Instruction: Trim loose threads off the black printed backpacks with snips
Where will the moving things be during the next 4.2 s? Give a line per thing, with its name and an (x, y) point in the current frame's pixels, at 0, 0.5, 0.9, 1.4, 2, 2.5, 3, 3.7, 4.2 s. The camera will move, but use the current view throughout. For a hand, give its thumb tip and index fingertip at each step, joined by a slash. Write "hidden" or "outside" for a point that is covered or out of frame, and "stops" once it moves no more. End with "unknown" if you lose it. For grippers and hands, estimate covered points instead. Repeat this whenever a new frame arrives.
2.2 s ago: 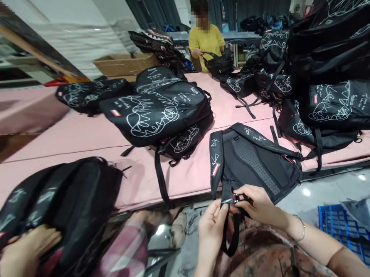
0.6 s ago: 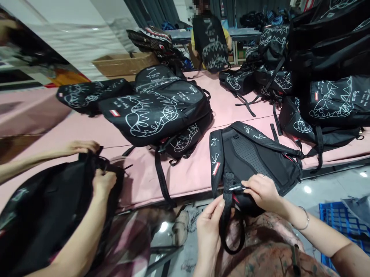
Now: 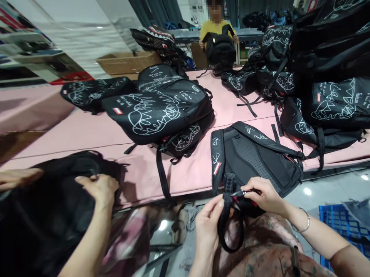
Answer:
black backpack with white print: (254, 166) (253, 166) (249, 166) (248, 168) (247, 171) (249, 174) (249, 173) (247, 174) (247, 170)
black thread snips with red end: (242, 193) (251, 176) (248, 173) (234, 168) (236, 161) (232, 165) (228, 166) stops
left hand: (224, 205)/(224, 200) (229, 182)/(231, 180) (227, 165)/(226, 163) (222, 166)/(225, 169) (222, 173)/(224, 172) (215, 172)/(216, 167) (219, 175)/(218, 167) stops
right hand: (244, 193)/(243, 194) (249, 177)/(248, 175) (247, 175)/(247, 173) (236, 167)/(237, 166) (236, 161)/(237, 160) (229, 168)/(231, 165) (226, 167)/(228, 168) (226, 167)/(228, 166) (226, 167)/(227, 165)

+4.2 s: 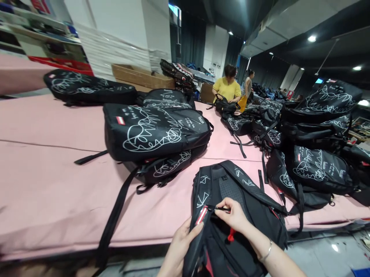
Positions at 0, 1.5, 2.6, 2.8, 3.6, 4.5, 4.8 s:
black backpack with white print: (238, 222) (233, 227) stops
black thread snips with red end: (219, 209) (214, 192) (212, 192) (212, 191) (211, 191) (212, 193) (211, 195)
left hand: (205, 224)/(204, 213) (194, 229)/(196, 221) (197, 227)/(198, 221) (196, 225)/(198, 219) (198, 224)/(197, 218) (202, 222)/(200, 217) (203, 222)/(202, 215)
right hand: (215, 213)/(216, 210) (211, 200)/(209, 198) (210, 201)/(207, 198) (209, 200)/(208, 198) (208, 201)/(207, 199) (209, 203)/(208, 200) (207, 206)/(205, 204)

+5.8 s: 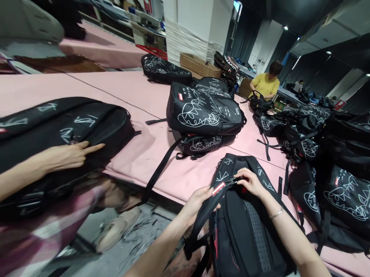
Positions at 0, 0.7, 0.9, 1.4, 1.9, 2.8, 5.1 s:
black backpack with white print: (247, 220) (247, 218) (248, 220) (249, 223) (250, 226) (257, 227) (272, 193)
black thread snips with red end: (239, 179) (231, 182) (231, 184) (241, 184) (238, 188) (245, 197) (305, 228)
left hand: (218, 190)/(219, 193) (219, 189)/(219, 193) (221, 189)/(220, 193) (225, 189)/(226, 193) (225, 190)/(226, 193) (235, 194)/(239, 197) unknown
right hand: (237, 181)/(234, 178) (229, 187)/(227, 184) (230, 188)/(226, 186) (240, 187)/(238, 182) (236, 191)/(233, 187) (249, 198)/(245, 195) (296, 227)/(296, 223)

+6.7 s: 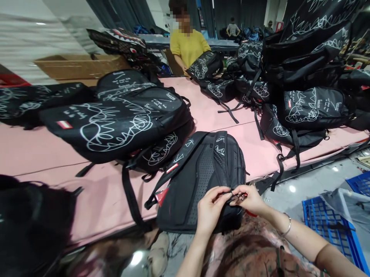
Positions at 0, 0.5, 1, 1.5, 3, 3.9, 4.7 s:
black thread snips with red end: (239, 196) (244, 184) (241, 187) (239, 186) (231, 188) (234, 185) (244, 190)
left hand: (229, 194)/(229, 192) (225, 193)/(225, 194) (227, 194)/(224, 194) (222, 193)/(221, 198) (218, 186)/(214, 190) stops
right hand: (229, 205)/(231, 198) (245, 188)/(242, 184) (242, 189)/(243, 186) (240, 187)/(241, 185) (235, 189)/(233, 186) (235, 186)/(234, 183) (241, 195)/(239, 192)

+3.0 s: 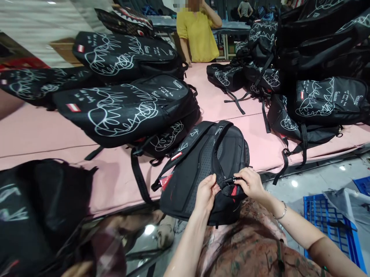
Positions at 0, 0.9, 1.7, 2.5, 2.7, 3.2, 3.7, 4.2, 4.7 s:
black backpack with white print: (205, 171) (206, 172) (207, 171) (202, 174) (203, 175) (201, 178) (202, 175) (203, 174) (205, 172)
black thread snips with red end: (233, 179) (236, 176) (246, 182) (250, 185) (251, 186) (247, 187) (224, 192) (233, 182) (228, 181)
left hand: (219, 176)/(216, 180) (221, 176)/(218, 181) (219, 175)/(217, 180) (228, 204)/(237, 200) (163, 206)/(170, 203) (205, 198)/(210, 193) (216, 200)/(220, 208) (216, 202)/(220, 205) (219, 201)/(220, 196)
right hand: (237, 180)/(235, 178) (237, 177)/(237, 174) (242, 187)/(241, 184) unknown

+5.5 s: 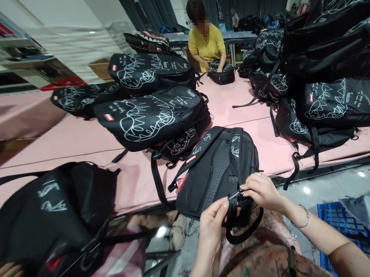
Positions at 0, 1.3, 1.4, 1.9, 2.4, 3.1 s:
black backpack with white print: (217, 175) (236, 153) (235, 147) (235, 146) (231, 155) (226, 156)
black thread snips with red end: (238, 193) (286, 148) (289, 145) (287, 144) (271, 146) (225, 124)
left hand: (229, 203)/(231, 198) (197, 178)/(191, 166) (195, 169)/(180, 154) (187, 132)/(176, 117) (171, 128)/(177, 133) (171, 130)/(173, 138)
right hand: (243, 192)/(242, 190) (277, 146)/(272, 141) (280, 140)/(277, 132) (282, 139)/(281, 128) (259, 140)/(254, 135) (219, 130)/(219, 123)

